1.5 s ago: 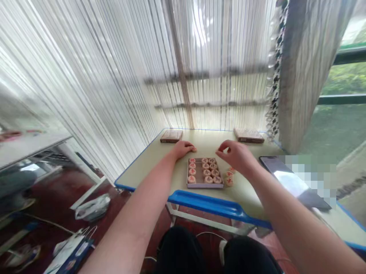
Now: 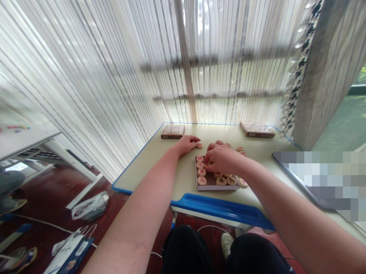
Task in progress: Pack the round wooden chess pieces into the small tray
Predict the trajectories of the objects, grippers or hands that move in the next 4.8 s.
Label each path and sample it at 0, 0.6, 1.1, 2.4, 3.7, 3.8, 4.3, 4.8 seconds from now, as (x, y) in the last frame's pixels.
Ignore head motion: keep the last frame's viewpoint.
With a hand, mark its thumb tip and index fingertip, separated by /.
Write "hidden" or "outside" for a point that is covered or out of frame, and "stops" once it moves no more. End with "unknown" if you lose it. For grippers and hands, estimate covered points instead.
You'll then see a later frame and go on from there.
round wooden chess piece: hidden hidden hidden (238, 148) (230, 145) (230, 145) (209, 151) (207, 157)
right hand: (205, 168)/(206, 165) (207, 163)/(207, 161) (207, 163)/(208, 162) (241, 152)/(241, 149) (231, 151)/(230, 150) (231, 152)/(230, 150) (209, 157)/(207, 153) (206, 161)/(205, 157)

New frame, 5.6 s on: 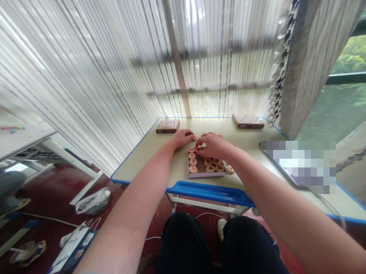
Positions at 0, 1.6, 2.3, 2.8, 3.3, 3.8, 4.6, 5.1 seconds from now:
round wooden chess piece: (230, 170) (227, 163) (200, 157) stops
right hand: (197, 152)/(196, 148) (229, 169)/(226, 162) (201, 161)/(200, 161) (200, 158)/(202, 161) (200, 157)/(201, 159) (224, 134)/(224, 134) (220, 139)/(217, 132) (219, 141)/(218, 139)

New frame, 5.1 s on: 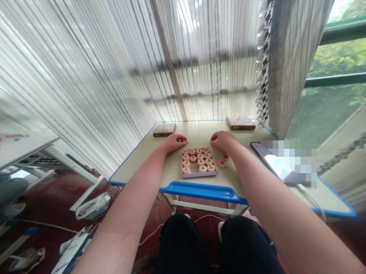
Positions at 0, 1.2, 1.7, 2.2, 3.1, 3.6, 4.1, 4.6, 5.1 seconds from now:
round wooden chess piece: (213, 142) (193, 155) (193, 158) stops
round wooden chess piece: (185, 142) (185, 143) (186, 140) (190, 138) (192, 136) (194, 166) (195, 169) stops
left hand: (186, 144)/(186, 141) (186, 145)/(186, 142) (187, 144)/(186, 138) (190, 142)/(190, 136) (189, 139)/(190, 133) (180, 139)/(180, 134) (181, 140)/(181, 138) (180, 142)/(180, 138) (176, 146)/(176, 142)
right hand: (212, 142)/(212, 141) (193, 159)/(192, 157) (193, 151)/(192, 148) (192, 139)/(192, 138) (193, 138)/(193, 135) (197, 170)/(194, 165) (196, 172)/(196, 169) (197, 172)/(198, 170) (206, 151)/(203, 148)

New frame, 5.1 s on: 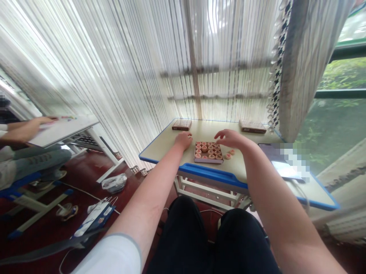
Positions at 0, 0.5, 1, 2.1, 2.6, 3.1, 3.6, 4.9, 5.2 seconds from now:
round wooden chess piece: (232, 152) (232, 152) hidden (205, 151) stops
right hand: (216, 143)/(214, 141) (235, 150)/(233, 150) unknown

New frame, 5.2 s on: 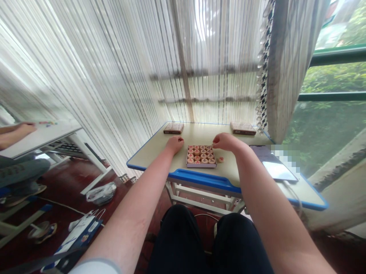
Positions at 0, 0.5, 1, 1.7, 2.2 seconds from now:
round wooden chess piece: (215, 145) (198, 151) (197, 154) stops
right hand: (213, 147)/(213, 145) (199, 156)/(196, 153) (197, 157)/(195, 154) (221, 158)/(219, 156) (219, 157)/(221, 154)

